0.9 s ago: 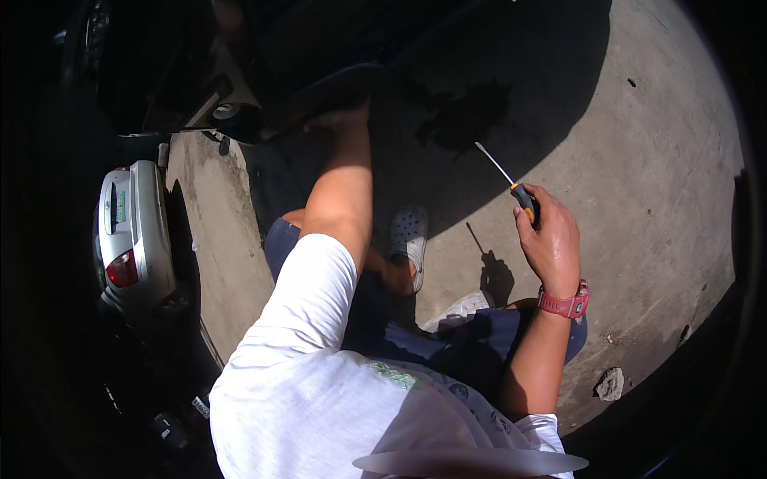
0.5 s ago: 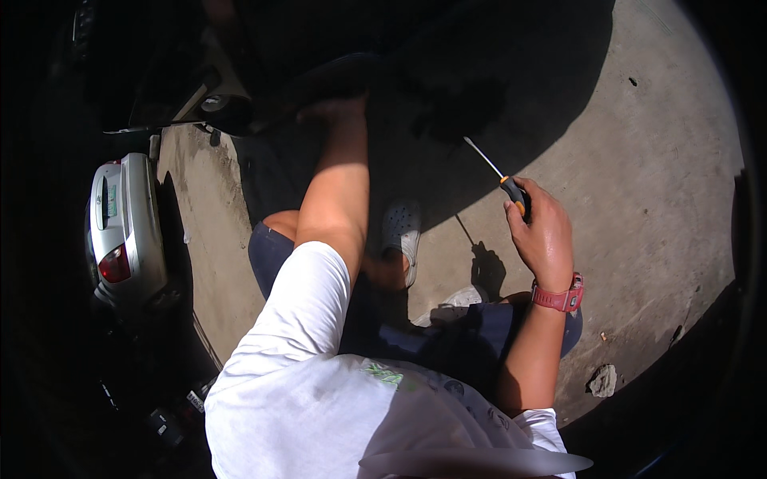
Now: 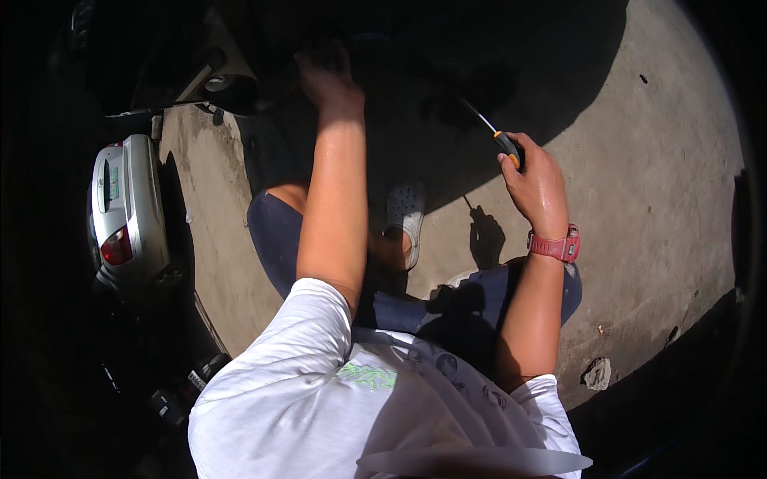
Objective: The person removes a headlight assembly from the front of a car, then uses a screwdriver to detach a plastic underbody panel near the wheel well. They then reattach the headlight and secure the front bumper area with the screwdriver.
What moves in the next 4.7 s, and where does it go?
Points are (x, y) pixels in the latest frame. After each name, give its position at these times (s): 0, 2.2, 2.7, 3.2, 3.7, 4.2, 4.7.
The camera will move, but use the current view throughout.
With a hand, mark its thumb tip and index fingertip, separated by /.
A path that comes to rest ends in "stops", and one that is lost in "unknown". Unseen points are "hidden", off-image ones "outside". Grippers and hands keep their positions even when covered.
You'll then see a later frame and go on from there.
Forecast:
flathead screwdriver with black and orange handle: (497, 134) (557, 120) (528, 142) (367, 368) hidden hidden hidden
right hand: (506, 155)/(511, 140) (547, 134)/(562, 127) (518, 162)/(535, 151) (299, 406)/(384, 388) unknown

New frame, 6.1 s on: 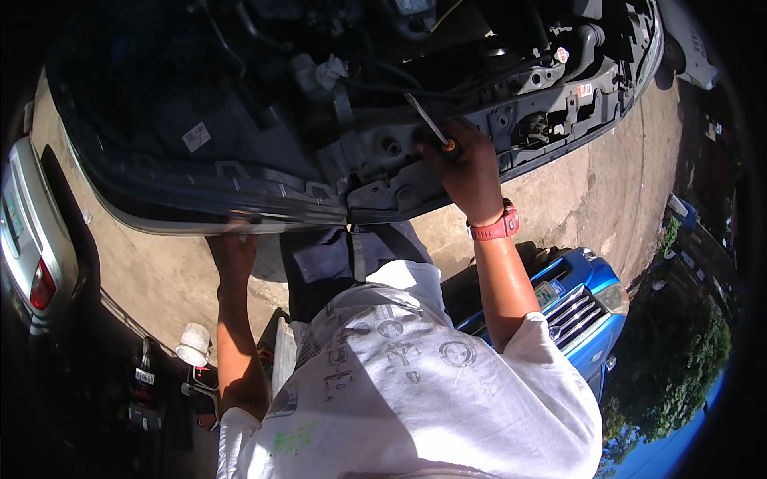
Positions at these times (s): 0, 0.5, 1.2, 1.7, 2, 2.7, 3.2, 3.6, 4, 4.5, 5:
flathead screwdriver with black and orange handle: (442, 139) (443, 161) (246, 259) (260, 262) (248, 260) (423, 259) (415, 170) (417, 152) (443, 151) (517, 157) (475, 201)
left hand: (255, 226)/(247, 211) (255, 237)/(246, 223) (223, 247)/(225, 243) (182, 196)/(195, 190) (227, 231)/(231, 229) (250, 238)/(244, 220) (264, 214)/(255, 194) stops
right hand: (426, 145)/(435, 131) (401, 172)/(400, 172) (238, 275)/(243, 271) (249, 274)/(254, 273) (238, 272)/(244, 268) (392, 219)/(389, 208) (416, 174)/(407, 156) (399, 158)/(404, 144) (419, 148)/(423, 140) (483, 141)/(482, 135) (451, 198)/(460, 197)

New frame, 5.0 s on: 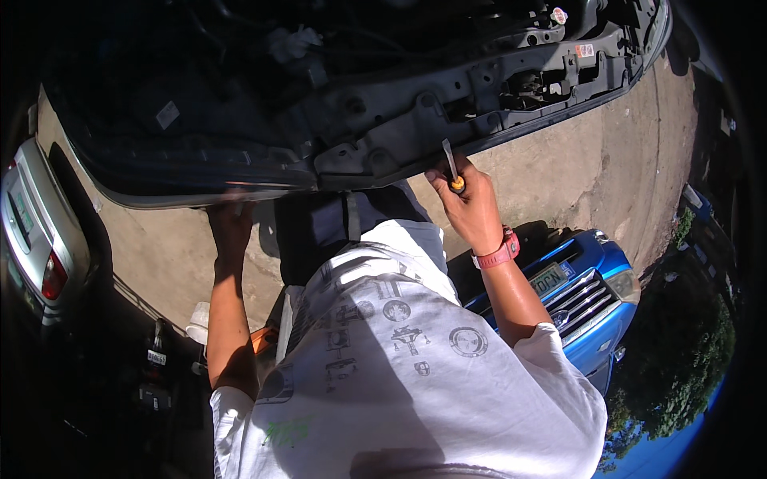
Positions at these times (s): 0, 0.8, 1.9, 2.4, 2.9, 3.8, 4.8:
flathead screwdriver with black and orange handle: (455, 177) (364, 148) (457, 208) (538, 158) (547, 136) (522, 118) (545, 118)
left hand: (253, 198)/(243, 182) (255, 191)/(246, 176) (320, 217)/(323, 199) (419, 159)/(410, 122) (462, 185)/(454, 156) (464, 179)/(447, 143) (481, 132)/(469, 122)
right hand: (429, 174)/(440, 174) (365, 155)/(370, 127) (446, 221)/(458, 211) (540, 175)/(543, 153) (558, 151)/(554, 128) (540, 131)/(533, 106) (566, 127)/(551, 111)

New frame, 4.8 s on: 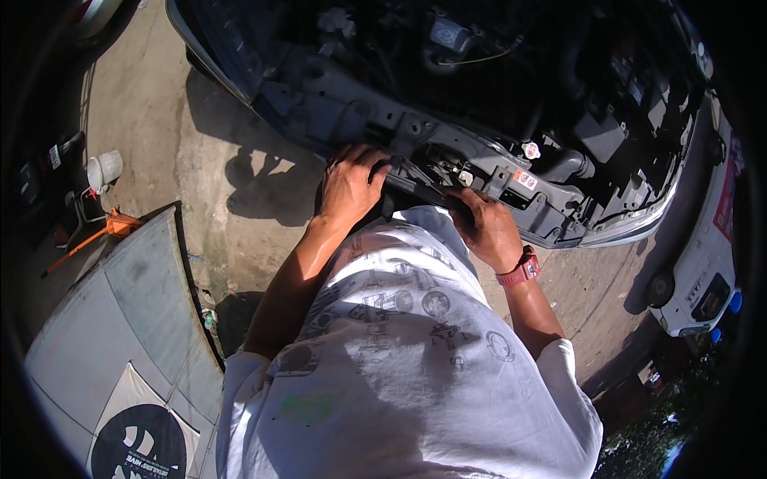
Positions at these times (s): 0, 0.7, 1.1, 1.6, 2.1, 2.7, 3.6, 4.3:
flathead screwdriver with black and orange handle: (443, 194) (428, 200) (439, 191) (436, 191) (434, 192) (434, 195) (447, 202) (450, 197)
right hand: (456, 214)/(452, 193) (440, 226)/(436, 201) (452, 208)/(447, 188) (445, 205)/(445, 189) (439, 205)/(442, 192) (441, 210)/(442, 196) (452, 215)/(455, 201) (456, 209)/(461, 196)

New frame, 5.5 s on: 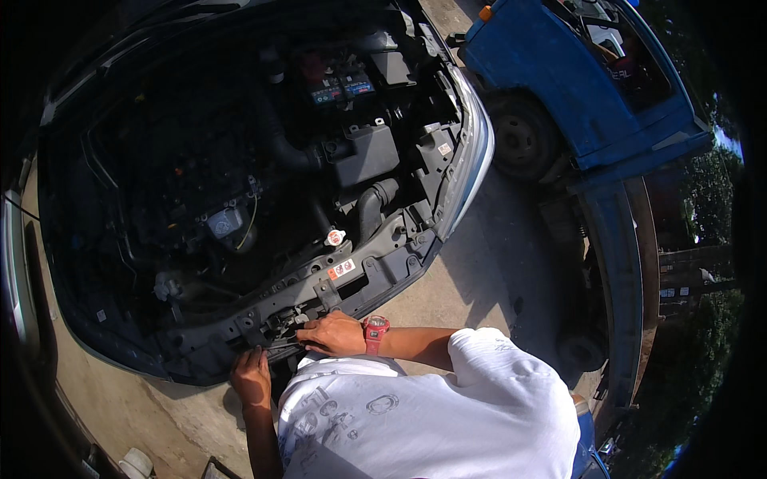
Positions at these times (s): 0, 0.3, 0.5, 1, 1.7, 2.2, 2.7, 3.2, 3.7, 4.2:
flathead screwdriver with black and orange handle: (300, 342) (300, 337) (297, 341) (271, 353) (260, 318) (243, 326) (256, 334) (228, 310) (215, 296) (210, 301)
left hand: (264, 352)/(258, 348) (263, 353)/(256, 350) (261, 352)/(256, 352) (236, 361)/(232, 362) (214, 360)/(219, 351) (228, 340)/(223, 340) stops
right hand: (309, 349)/(304, 337) (312, 347)/(304, 335) (308, 348)/(300, 335) (280, 357)/(276, 345) (267, 321)/(255, 312) (249, 329)/(240, 320) (264, 337)/(258, 329) (234, 309)/(228, 306) (219, 297)/(216, 292) (213, 296)/(208, 295)

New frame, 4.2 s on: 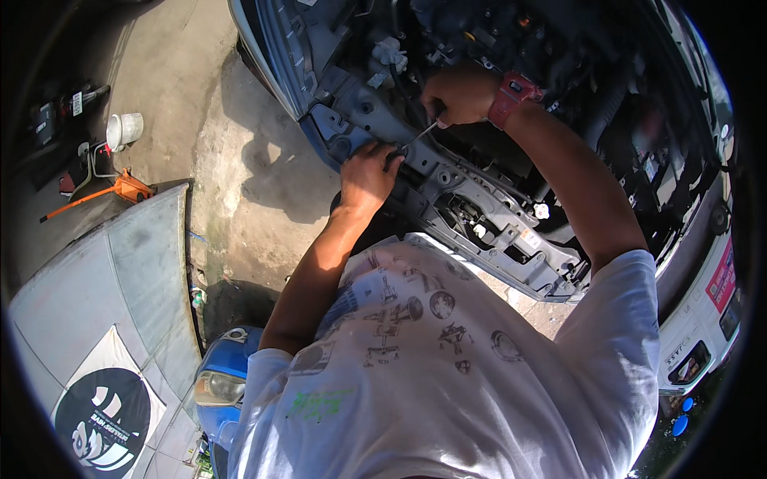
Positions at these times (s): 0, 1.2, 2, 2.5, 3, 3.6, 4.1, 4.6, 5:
flathead screwdriver with black and orange handle: (435, 122) (485, 163) (423, 172) (430, 175) (420, 179) (416, 189) (423, 198) (263, 150) (255, 151)
black car front bumper: (422, 219) (422, 219) (422, 219) (340, 150) (332, 142) (325, 147) (325, 148) (298, 125) (290, 126)
left hand: (400, 157)/(393, 147) (305, 180)/(317, 168) (279, 112)/(282, 105) (286, 90)/(291, 73) (283, 95)/(285, 78) (279, 100)/(279, 84) (259, 73)/(267, 62) (249, 86)/(259, 79) (245, 88)/(254, 83)
right hand: (446, 124)/(441, 116) (456, 168)/(461, 165) (412, 173)/(428, 172) (418, 171)/(434, 177) (412, 176)/(425, 178) (416, 189)/(424, 179) (413, 185)/(429, 180) (278, 146)/(288, 122) (274, 153)/(287, 125)

